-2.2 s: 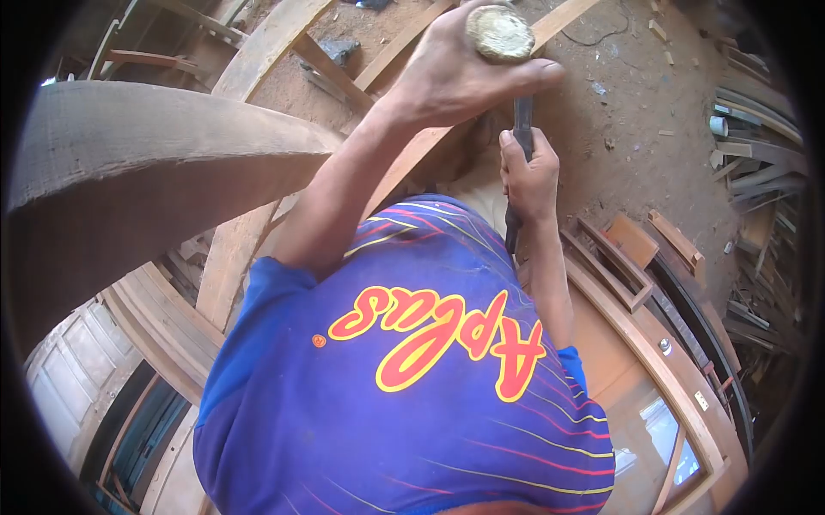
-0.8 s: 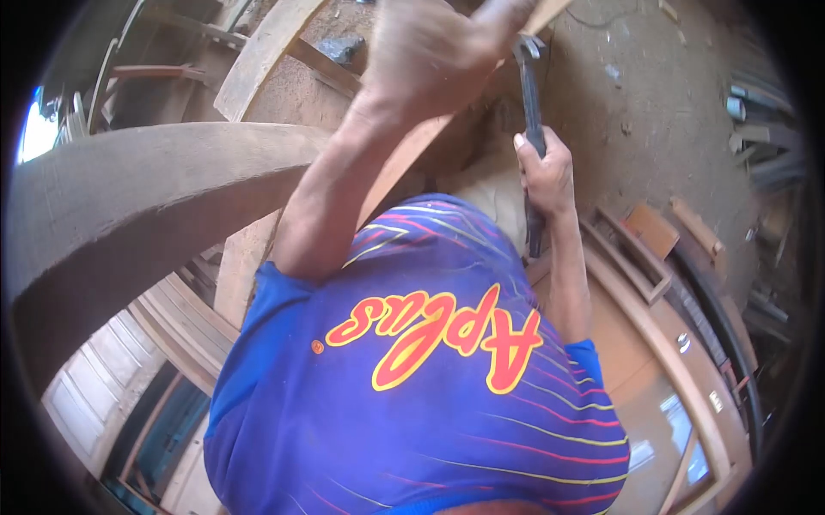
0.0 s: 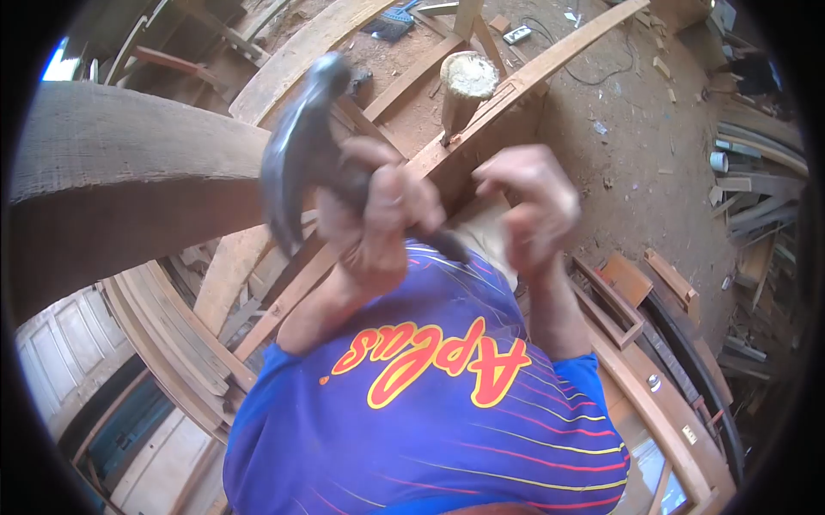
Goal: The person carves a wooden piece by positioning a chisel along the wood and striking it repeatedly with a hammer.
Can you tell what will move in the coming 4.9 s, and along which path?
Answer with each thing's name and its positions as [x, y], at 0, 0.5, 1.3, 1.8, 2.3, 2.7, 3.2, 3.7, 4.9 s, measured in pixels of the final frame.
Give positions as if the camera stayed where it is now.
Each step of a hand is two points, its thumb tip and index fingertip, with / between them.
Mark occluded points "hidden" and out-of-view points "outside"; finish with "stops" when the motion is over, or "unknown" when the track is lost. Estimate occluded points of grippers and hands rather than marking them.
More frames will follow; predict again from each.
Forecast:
claw hammer with black handle: [351, 183] [361, 201] [341, 212] [341, 217] [346, 220] [351, 223] [344, 214] stops
chisel with thick wooden handle: [462, 98] [463, 84] [448, 105] [465, 96] [463, 114] [463, 114] [441, 99] [454, 100] [465, 98]
left hand: [386, 176]/[393, 154] [364, 202]/[356, 197] [342, 198]/[334, 202] [339, 201]/[327, 205] [342, 203]/[332, 209] [341, 204]/[336, 210] [340, 204]/[334, 210] [335, 200]/[326, 203] [338, 200]/[333, 208]
right hand: [479, 210]/[486, 156] [440, 112]/[429, 82] [469, 116]/[449, 113] [479, 123]/[456, 118] [269, 15]/[341, 122] [289, 50]/[362, 144] [426, 79]/[442, 102] [434, 8]/[439, 138] outside/[372, 91]

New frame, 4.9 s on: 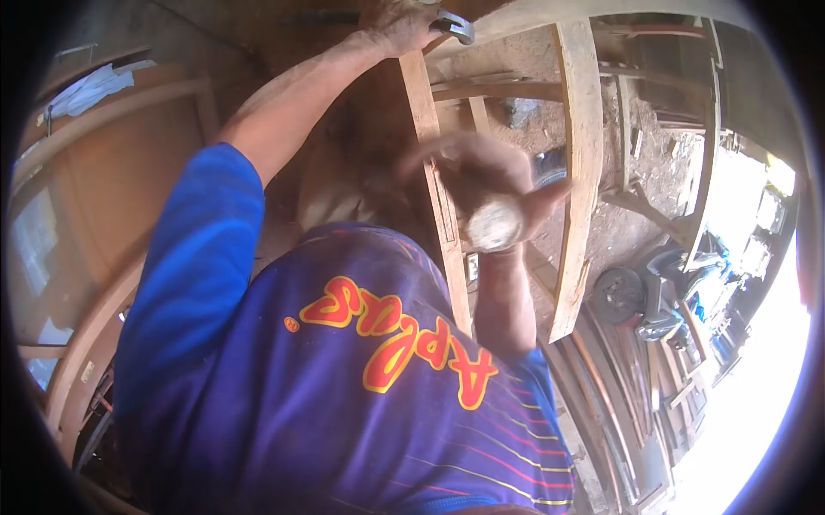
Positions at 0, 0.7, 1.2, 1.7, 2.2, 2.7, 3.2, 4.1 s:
claw hammer with black handle: [425, 23] [427, 23] [429, 26] [434, 24] [426, 26] [426, 27] [429, 25] [451, 39]
chisel with thick wooden handle: [477, 203] [490, 194] [492, 189] [490, 193] [491, 194] [490, 199] [478, 191] [476, 207]
left hand: [439, 29]/[434, 20] [439, 31]/[439, 21] [447, 34]/[443, 20] [452, 33]/[446, 22] [451, 33]/[448, 21] [444, 33]/[445, 19] [444, 29]/[445, 17] [452, 22]/[463, 24]
right hand: [632, 199]/[549, 136] [539, 192]/[500, 197] [560, 191]/[515, 198] [558, 188]/[519, 188] [524, 194]/[521, 199] [545, 204]/[499, 201] [528, 215]/[478, 207] [538, 221]/[485, 214]

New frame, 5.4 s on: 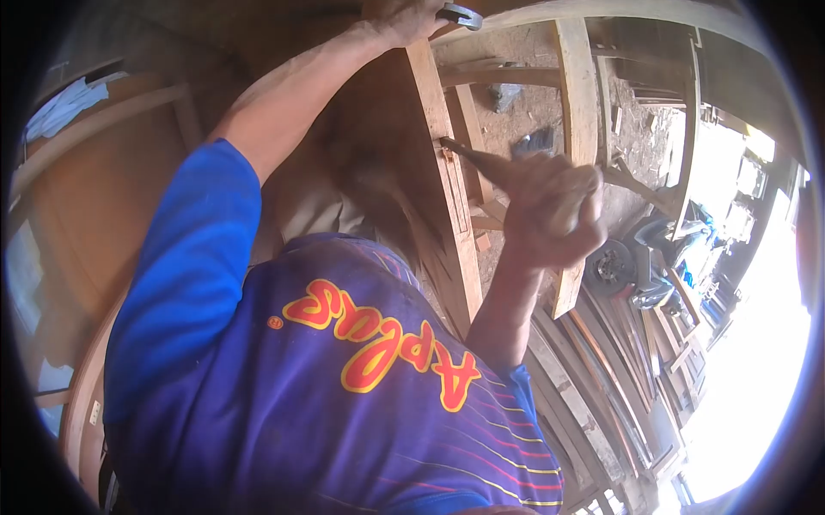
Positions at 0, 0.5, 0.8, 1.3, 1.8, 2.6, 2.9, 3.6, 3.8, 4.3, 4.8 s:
claw hammer with black handle: [441, 14] [443, 16] [453, 19] [436, 14] [430, 9] [550, 211] [557, 233] [529, 244] [516, 234] [530, 418] [452, 370]
chisel with thick wooden handle: [526, 183] [526, 186] [543, 178] [540, 198] [618, 255] [626, 335] [624, 334] [621, 245] [619, 225] [609, 263] [600, 236]
left hand: [445, 19]/[441, 10] [456, 18]/[455, 5] [460, 16]/[453, 7] [448, 16]/[440, 6] [443, 18]/[443, 9] [574, 246]/[573, 239] [554, 263]/[567, 254] [612, 297]/[621, 278] [605, 294]/[613, 275] [589, 301]/[594, 278] [603, 263]/[586, 251]
right hand: [587, 201]/[557, 182] [592, 199]/[556, 181] [565, 181]/[565, 191] [598, 230]/[565, 209] [688, 354]/[687, 318] [663, 370]/[657, 331] [661, 310]/[686, 344] [460, 213]/[477, 217] [462, 228]/[470, 229] [506, 374]/[515, 353] [442, 330]/[441, 316]

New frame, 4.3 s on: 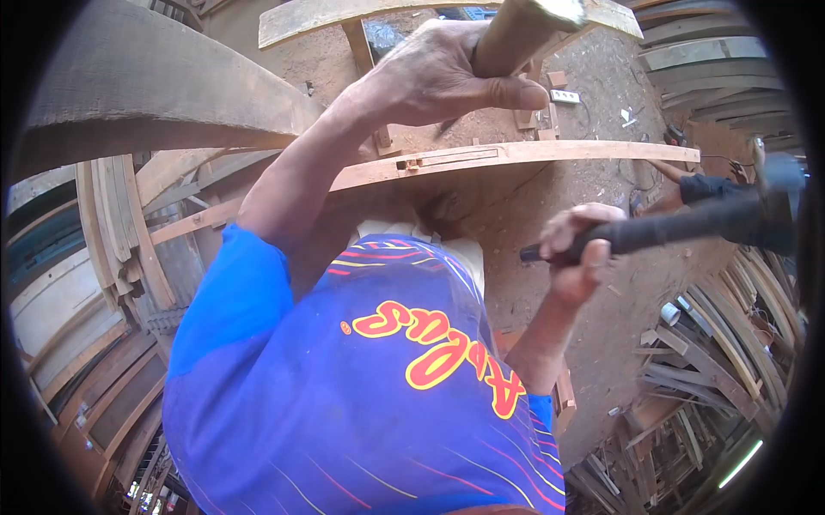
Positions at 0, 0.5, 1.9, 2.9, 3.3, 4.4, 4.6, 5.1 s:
claw hammer with black handle: [670, 228] [585, 262] [574, 295] [526, 224] [646, 347] [548, 253] [549, 265] [542, 265]
chisel with thick wooden handle: [496, 54] [453, 75] [483, 131] [484, 142] [491, 138] [541, 137] [531, 140] [537, 136]
left hand: [538, 100]/[523, 67] [480, 83]/[480, 84] [491, 168]/[506, 141] [491, 169]/[503, 144] [502, 169]/[519, 142] [566, 174]/[560, 156] [555, 174]/[543, 156] [550, 164]/[545, 146]
right hand: [593, 234]/[585, 204] [536, 257]/[533, 242] [524, 295]/[545, 275] [503, 271]/[517, 257] [638, 315]/[644, 287] [541, 242]/[532, 242] [546, 253]/[536, 253] [538, 251]/[529, 253]

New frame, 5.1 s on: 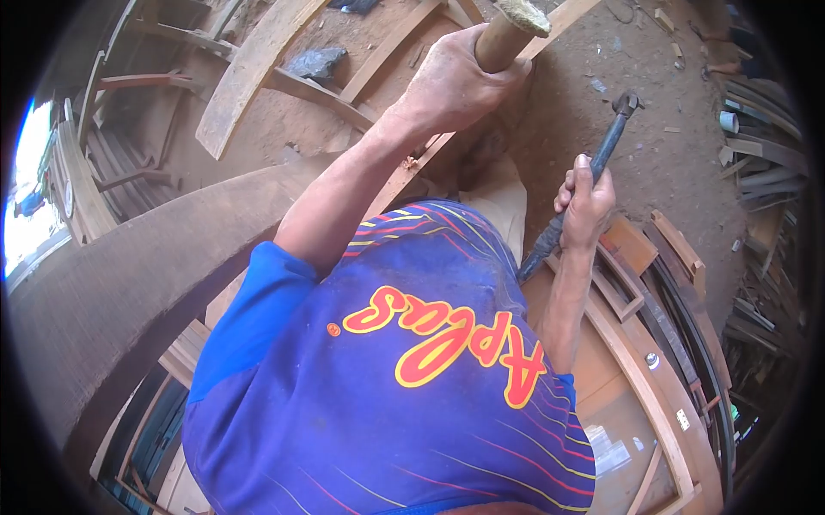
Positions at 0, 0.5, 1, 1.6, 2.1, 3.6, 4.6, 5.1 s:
claw hammer with black handle: [597, 167] [573, 160] [578, 175] [566, 172] [558, 173] [550, 187] [655, 135] [539, 141]
chisel with thick wooden handle: [496, 49] outside [514, 30] [516, 38] [404, 86] [404, 106] [443, 79] [397, 125]
left hand: [531, 67]/[512, 52] [634, 46]/[612, 19] [562, 46]/[553, 27] [553, 57]/[536, 47] outside outside/[544, 7] [493, 92]/[476, 68] [450, 133]/[431, 104]
right hand: [584, 156]/[577, 163] [563, 146]/[557, 154] [568, 163]/[563, 171] [558, 159]/[553, 171] [546, 162]/[544, 174] [539, 177]/[536, 190] [610, 157]/[613, 115] [527, 197]/[545, 143]

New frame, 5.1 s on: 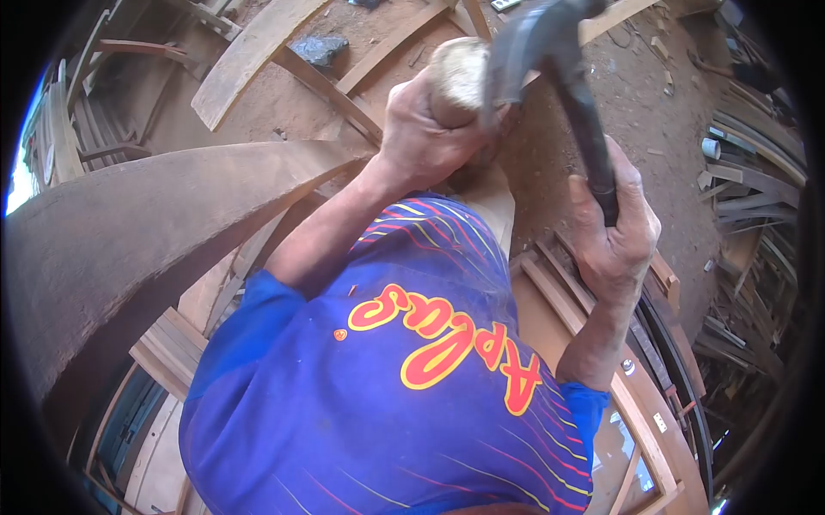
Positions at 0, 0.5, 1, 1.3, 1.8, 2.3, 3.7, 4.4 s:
claw hammer with black handle: [586, 135] [600, 149] [599, 163] [587, 160] [587, 164] [584, 176] [580, 188] [710, 226]
chisel with thick wooden handle: [451, 100] [455, 103] [488, 20] [486, 37] [513, 3] [517, 20] [547, 49] [558, 83]
left hand: [504, 116]/[488, 87] [514, 110]/[491, 102] [552, 23]/[540, 1] [533, 43]/[524, 14] [587, 23]/outside [591, 39]/[584, 12] [603, 78]/[604, 35] [588, 123]/[581, 76]
right hand: [569, 184]/[593, 137] [576, 166]/[586, 144] [581, 172]/[586, 157] [571, 174]/[575, 162] [569, 172]/[573, 164] [565, 186]/[573, 176] [562, 197]/[570, 187] [684, 229]/[685, 199]

